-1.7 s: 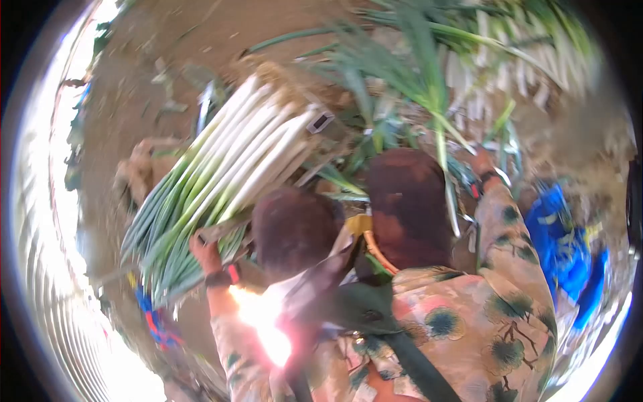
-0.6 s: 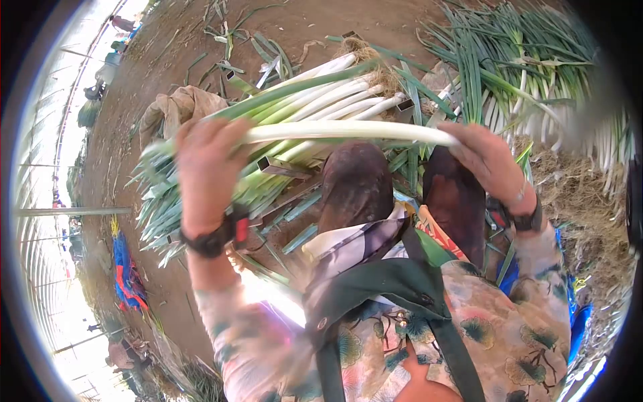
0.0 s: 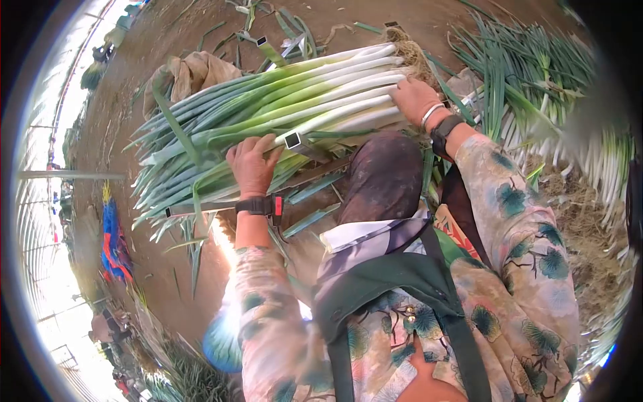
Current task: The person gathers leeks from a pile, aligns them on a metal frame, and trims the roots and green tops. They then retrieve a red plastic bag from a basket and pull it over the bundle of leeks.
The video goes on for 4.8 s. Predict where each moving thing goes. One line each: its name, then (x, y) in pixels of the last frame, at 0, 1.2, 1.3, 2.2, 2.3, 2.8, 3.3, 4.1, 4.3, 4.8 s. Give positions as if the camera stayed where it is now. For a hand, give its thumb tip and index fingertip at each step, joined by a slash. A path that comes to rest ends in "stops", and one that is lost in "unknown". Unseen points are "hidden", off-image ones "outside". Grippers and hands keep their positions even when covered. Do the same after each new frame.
long leek with white stalk: (286, 129) (277, 145) (277, 145) (277, 145) (277, 145) (277, 145) hidden hidden hidden hidden
long leek with white stalk: (494, 111) (494, 111) (494, 111) (494, 111) (494, 111) (494, 111) (494, 111) (494, 111) (484, 165) (502, 156)
left hand: (277, 147)/(272, 139) (188, 142)/(187, 143) (172, 167)/(174, 174) (209, 208)/(228, 206) (200, 210)/(214, 202) (202, 157)/(203, 156) (199, 149)/(186, 148) (399, 101)/(398, 93) (440, 138)/(445, 129) (483, 120)/(481, 110)
right hand: (401, 98)/(397, 94) (395, 108)/(390, 92) (396, 108)/(391, 93) (396, 108)/(391, 92) (396, 108)/(392, 92) (397, 109)/(392, 93) (391, 117)/(392, 110) (524, 156)/(523, 161) (474, 221)/(473, 223) (493, 227)/(493, 221)

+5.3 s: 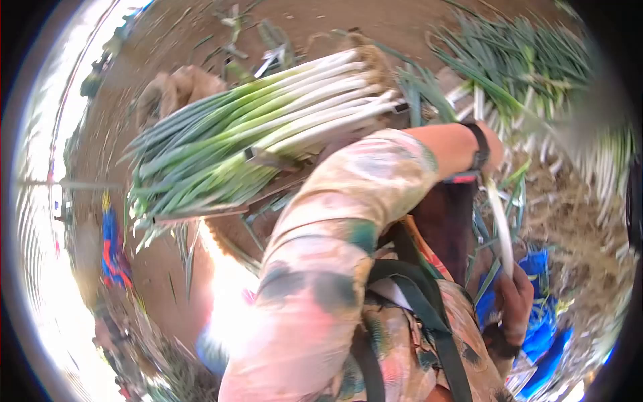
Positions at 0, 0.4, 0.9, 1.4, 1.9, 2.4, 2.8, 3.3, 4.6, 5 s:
long leek with white stalk: (484, 171) (415, 99) (233, 126) (242, 139) (240, 141) (243, 138) (249, 130) hidden hidden hidden
left hand: (483, 165)/(481, 160) (415, 101)/(418, 90) (221, 136)/(214, 128) (246, 140)/(241, 134) (227, 135)/(224, 136) (217, 134)/(212, 131) (190, 170)/(189, 169) (283, 67)/(280, 56) (461, 122)/(460, 114) (475, 134)/(488, 120)
right hand: (505, 276)/(502, 262) (506, 235)/(502, 219) (328, 91)/(328, 86) (347, 102)/(343, 95) (356, 109)/(344, 96) (357, 109)/(347, 96) (351, 116)/(353, 115) (429, 76)/(427, 72) (513, 204)/(512, 206) (518, 243)/(509, 235)

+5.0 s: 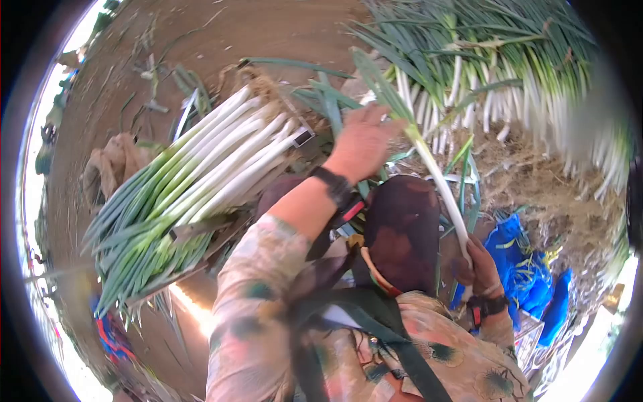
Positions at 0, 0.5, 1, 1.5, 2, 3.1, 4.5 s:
long leek with white stalk: (414, 136) (298, 130) (150, 203) (194, 178) hidden hidden hidden
long leek with white stalk: hidden hidden hidden hidden (402, 61) (389, 85) (161, 221)
left hand: (388, 143)/(400, 122) (268, 133)/(282, 122) (145, 217)/(137, 208) (172, 207)/(166, 209) (163, 205)/(159, 209) (164, 207)/(161, 209) (161, 231)/(154, 221)
right hand: (470, 241)/(459, 233) (446, 206)/(443, 185) (233, 131)/(230, 127) (253, 133)/(255, 130) (402, 85)/(403, 84) (408, 127)/(406, 130) (246, 153)/(241, 144)

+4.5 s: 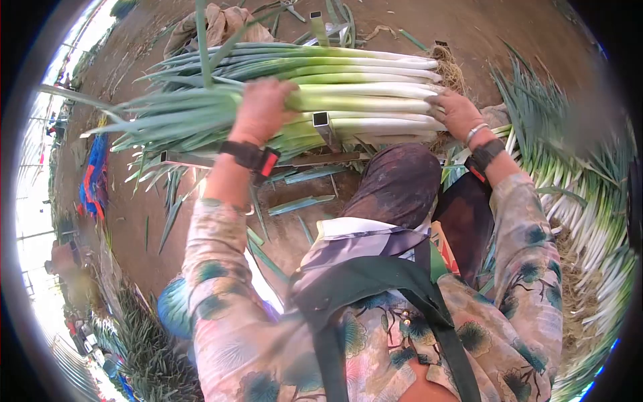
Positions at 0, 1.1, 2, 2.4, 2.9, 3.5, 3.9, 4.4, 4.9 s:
left hand: (293, 107)/(294, 93) (309, 110)/(302, 86) (220, 100)/(215, 99) (302, 122)/(304, 109) (298, 114)/(307, 100) (307, 121)/(310, 116) (304, 102)/(305, 92) (300, 101)/(297, 98) (297, 95)/(288, 93)
right hand: (430, 110)/(427, 100) (392, 95)/(403, 75) (397, 104)/(408, 81) (397, 101)/(408, 79) (403, 105)/(414, 82) (400, 111)/(412, 86) (400, 110)/(411, 86) (478, 94)/(480, 75) (537, 201)/(543, 208)

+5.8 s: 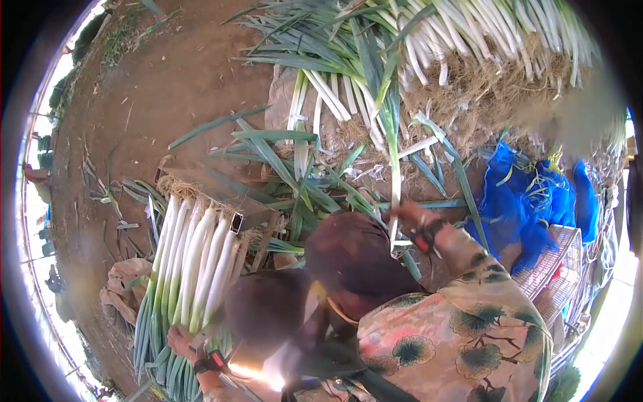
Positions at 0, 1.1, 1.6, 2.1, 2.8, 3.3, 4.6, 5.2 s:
thick leek with broad leaves: (390, 126) (241, 262) (126, 344) (181, 315) (187, 313) stops
left hand: (180, 326)/(177, 326) (219, 311)/(217, 303) outside/(124, 399) (182, 337)/(175, 334) (182, 346)/(175, 348) (179, 387)/(183, 392) (175, 322)/(176, 322) (174, 323)/(176, 325)
right hand: (391, 215)/(389, 215) (297, 307)/(272, 287) (147, 302)/(131, 292) (181, 267)/(175, 246) (185, 260)/(174, 241) (190, 254)/(179, 238) (294, 113)/(296, 109) (353, 104)/(362, 105)

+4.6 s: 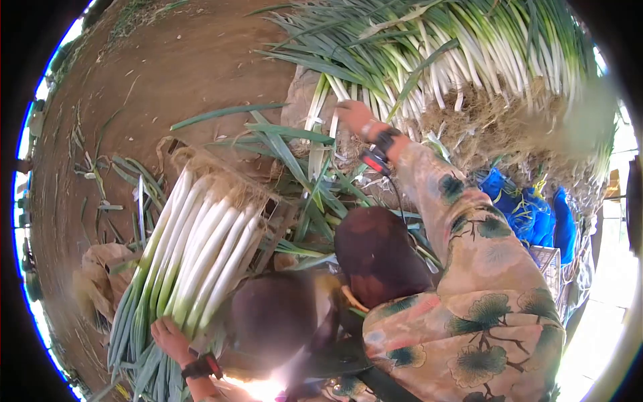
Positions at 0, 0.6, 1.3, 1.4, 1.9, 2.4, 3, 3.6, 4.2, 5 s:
leek with yellow-green neck: hidden (385, 84) (385, 128) (375, 142) (261, 290) (151, 346) (159, 296) hidden hidden hidden
slender leek with white stalk: hidden hidden hidden hidden (284, 150) (284, 150) (284, 150) (284, 150) (255, 139) (100, 330)
left hand: (166, 319)/(165, 319) (165, 320)/(166, 323) (166, 320)/(164, 319) (170, 319)/(168, 321) (174, 323)/(171, 329) (174, 322)/(172, 329) (169, 314)/(150, 308) (169, 314)/(156, 306) (169, 315)/(155, 305) (164, 318)/(156, 316)
right hand: (334, 111)/(333, 108) (377, 115)/(383, 117) (393, 157)/(395, 154) (390, 166)/(389, 164) (307, 324)/(294, 297) (165, 341)/(151, 325) (186, 257)/(177, 250) (364, 119)/(368, 119) (327, 165)/(326, 152) (150, 287)/(134, 278)

